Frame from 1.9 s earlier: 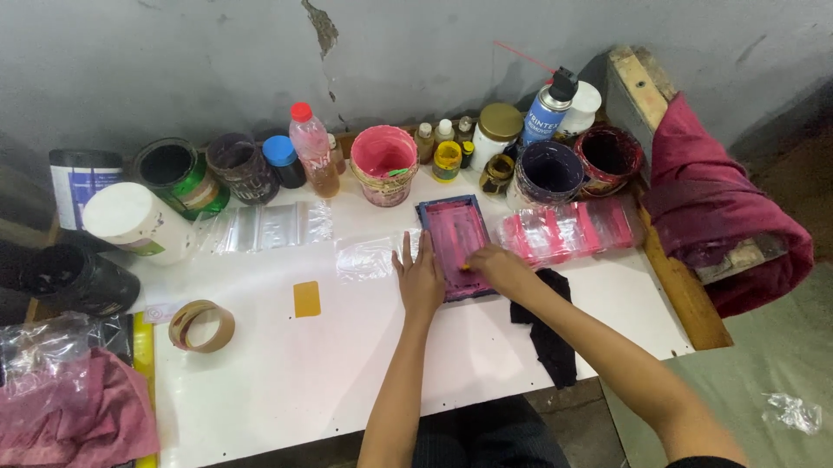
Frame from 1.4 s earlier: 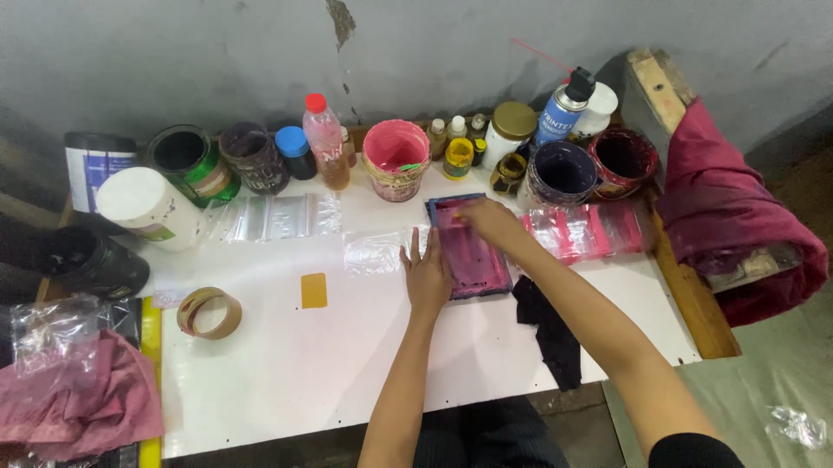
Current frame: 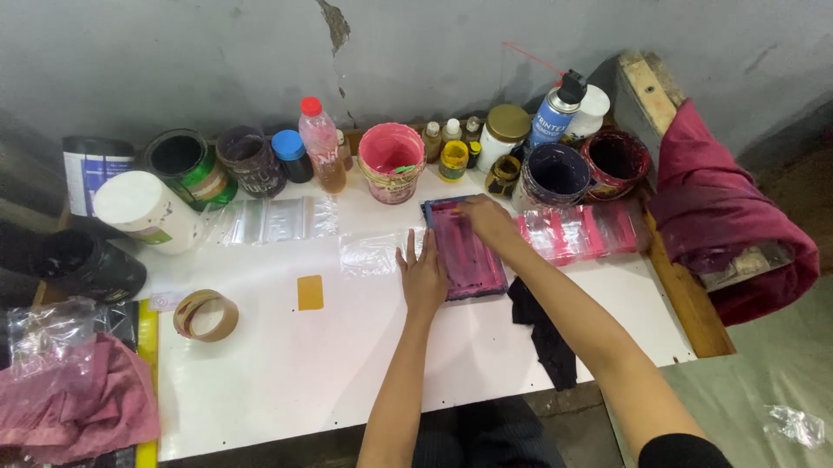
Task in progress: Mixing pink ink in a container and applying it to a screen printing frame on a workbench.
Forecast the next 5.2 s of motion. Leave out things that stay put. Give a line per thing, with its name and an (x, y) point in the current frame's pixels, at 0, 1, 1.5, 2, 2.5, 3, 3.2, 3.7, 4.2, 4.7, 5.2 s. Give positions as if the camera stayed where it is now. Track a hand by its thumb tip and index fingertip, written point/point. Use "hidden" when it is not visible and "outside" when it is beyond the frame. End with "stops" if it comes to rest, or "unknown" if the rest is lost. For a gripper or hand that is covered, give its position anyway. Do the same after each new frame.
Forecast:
small yellow squeegee: (459, 212) (482, 246) (463, 238) (460, 237) (453, 229) (449, 227) (451, 222) (454, 211) (454, 238) (464, 282) (459, 217)
left hand: (437, 257)/(432, 231) (437, 255)/(429, 231) (473, 300)/(437, 257) stops
right hand: (462, 210)/(454, 213) (480, 254)/(480, 249) (464, 247)/(471, 251) (451, 242)/(466, 246) (450, 233)/(460, 236) (451, 224)/(456, 232) (455, 227)/(458, 230) (455, 213)/(457, 213) (456, 239)/(451, 237) (467, 292)/(465, 283) (462, 219)/(457, 220)

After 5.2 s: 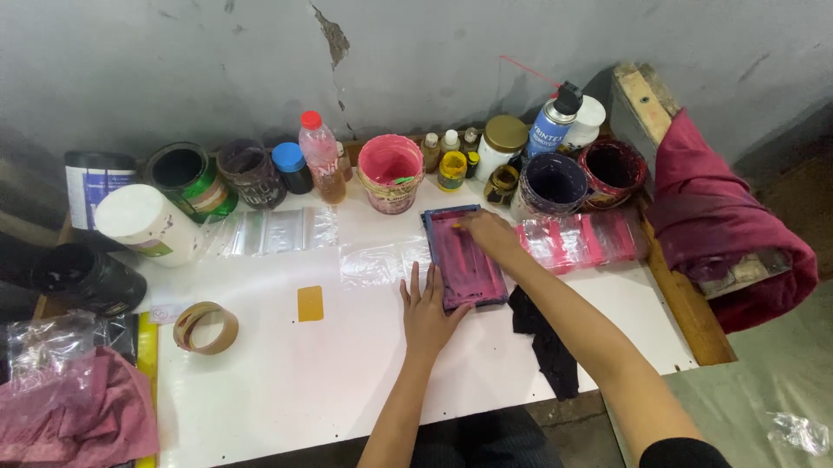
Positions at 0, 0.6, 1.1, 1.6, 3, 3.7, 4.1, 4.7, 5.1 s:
small yellow squeegee: (459, 225) (476, 283) (448, 224) (448, 250) (470, 271) (483, 296) stops
black cloth rag: (548, 342) (548, 342) (548, 342) (548, 342) (548, 342) (548, 342) (556, 323) (521, 361) (516, 355)
left hand: (474, 305)/(438, 265) (474, 304)/(439, 266) (474, 305)/(438, 265) (472, 307)/(437, 265) (475, 305)/(438, 266) (473, 309)/(438, 267) (421, 286)/(409, 267) stops
right hand: (462, 227)/(457, 228) (483, 283)/(476, 286) (447, 223)/(446, 227) (455, 244)/(443, 244) (475, 274)/(472, 275) (482, 307)/(480, 282) (528, 330)/(532, 307) (486, 351)/(482, 349) (493, 353)/(487, 343)

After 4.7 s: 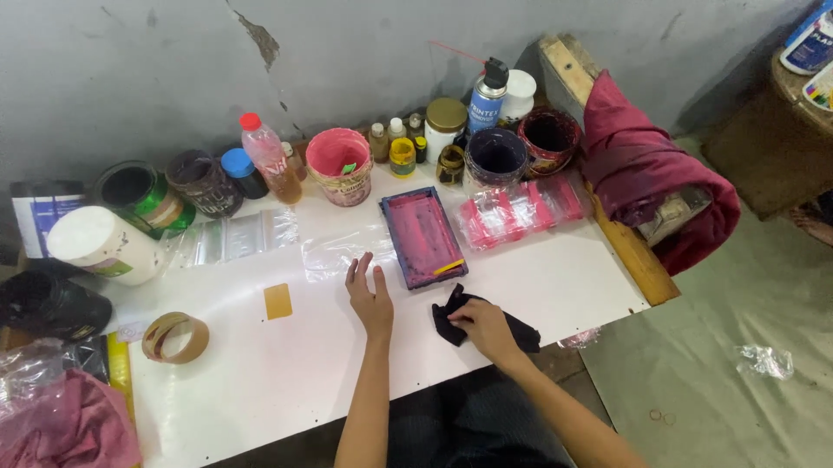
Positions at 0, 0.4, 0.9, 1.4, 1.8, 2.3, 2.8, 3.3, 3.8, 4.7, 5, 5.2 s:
small screen printing frame with pink ink: (423, 237) (423, 237) (423, 237) (424, 237) (423, 236) (424, 236) (427, 230) (386, 249) (385, 260) (388, 241) stops
small yellow squeegee: (448, 266) (448, 266) (448, 266) (448, 266) (448, 266) (448, 266) (453, 263) (416, 285) (409, 301) (408, 279) stops
black cloth rag: (479, 321) (475, 317) (497, 310) stops
left hand: (376, 269)/(369, 256) (376, 269)/(370, 256) (388, 270)/(379, 257) (399, 270)/(388, 258) (399, 265)/(389, 257) (399, 265)/(389, 257) (399, 266)/(388, 257) (360, 284)/(361, 272) (360, 291)/(357, 287) (361, 269)/(360, 267) stops
right hand: (454, 321)/(450, 320) (458, 321)/(452, 313) (475, 260)/(479, 257) (453, 252)/(457, 247) (452, 250)/(458, 246) (453, 251)/(462, 246) (454, 245)/(463, 241) (414, 263)/(424, 260) (415, 276)/(423, 276) (410, 255)/(420, 256) (415, 261)/(422, 260) (415, 260)/(423, 260)

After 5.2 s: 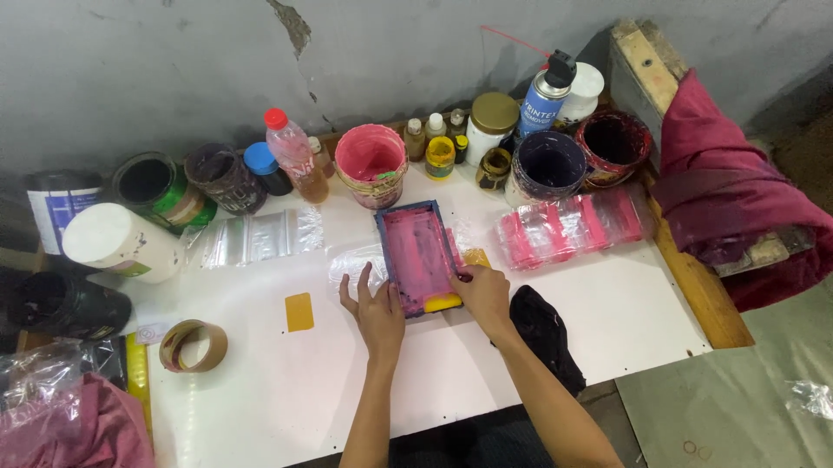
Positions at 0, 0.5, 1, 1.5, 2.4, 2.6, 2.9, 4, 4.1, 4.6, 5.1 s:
small yellow squeegee: (441, 302) (444, 302) (439, 305) (437, 295) (434, 274) (428, 245) (411, 232) (411, 225) (412, 229) (424, 270) (423, 230)
left hand: (391, 287)/(390, 283) (395, 286)/(392, 283) (423, 319)/(383, 267) (446, 312)/(395, 261) (447, 312)/(387, 259) stops
right hand: (449, 276)/(456, 275) (452, 275)/(459, 272) (437, 329)/(434, 302) (442, 298)/(442, 296) (438, 272)/(435, 273) (432, 246)/(430, 242) (421, 236)/(417, 232) (417, 228)/(414, 228) (415, 231)/(412, 228) (431, 271)/(424, 271) (426, 235)/(422, 228)

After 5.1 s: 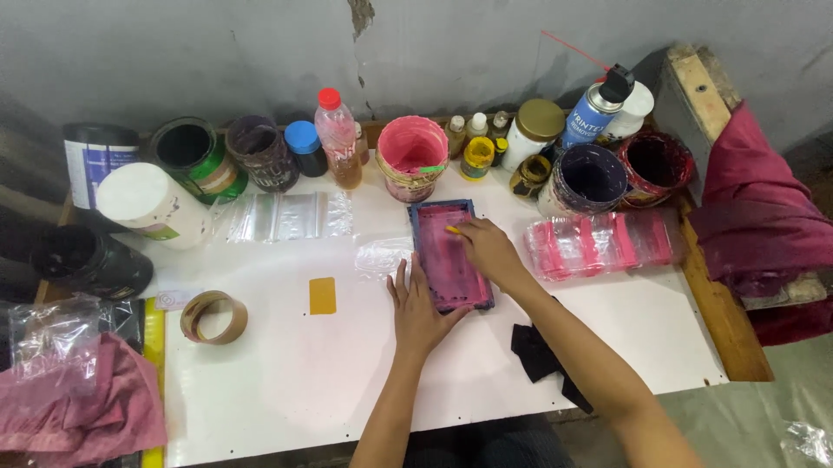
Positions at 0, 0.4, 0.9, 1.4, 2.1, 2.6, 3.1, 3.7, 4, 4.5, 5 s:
small yellow squeegee: (454, 230) (442, 243) (452, 285) (441, 234) (459, 230) (447, 232) (452, 282) (460, 232) (450, 233) (431, 236) (426, 228)
right hand: (457, 235)/(452, 227) (446, 245)/(439, 241) (461, 295)/(448, 286) (446, 235)/(438, 231) (462, 239)/(457, 236) (454, 234)/(446, 230) (458, 290)/(454, 284) (467, 243)/(471, 242) (433, 264)/(436, 264) (432, 240)/(437, 239) (426, 234)/(433, 234)

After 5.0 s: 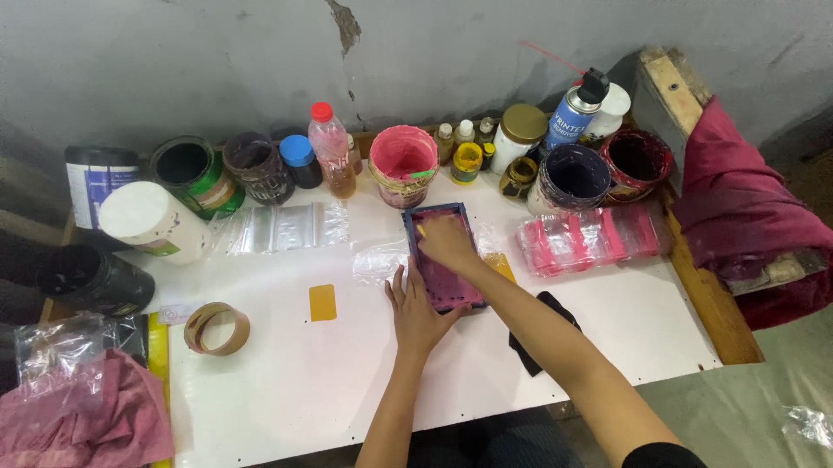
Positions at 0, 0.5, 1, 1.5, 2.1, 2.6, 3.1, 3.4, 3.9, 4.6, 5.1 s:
small yellow squeegee: (422, 231) (432, 249) (430, 260) (429, 224) (444, 288) (439, 219) (449, 267) (450, 269) (448, 270) (455, 236) (442, 237)
left hand: (471, 308)/(410, 257) (473, 307)/(410, 255) (471, 311)/(410, 256) (472, 307)/(410, 255) (467, 308)/(410, 257) (473, 310)/(411, 255) (471, 304)/(412, 255) (452, 288)/(404, 255) (416, 269)/(414, 242) stops
right hand: (421, 237)/(429, 237) (436, 254)/(439, 254) (432, 266)/(436, 265) (432, 229)/(428, 224) (451, 293)/(446, 287) (442, 220)/(442, 225) (453, 271)/(449, 268) (452, 272)/(448, 270) (453, 277)/(452, 272) (451, 242)/(464, 246) (441, 243)/(450, 245)

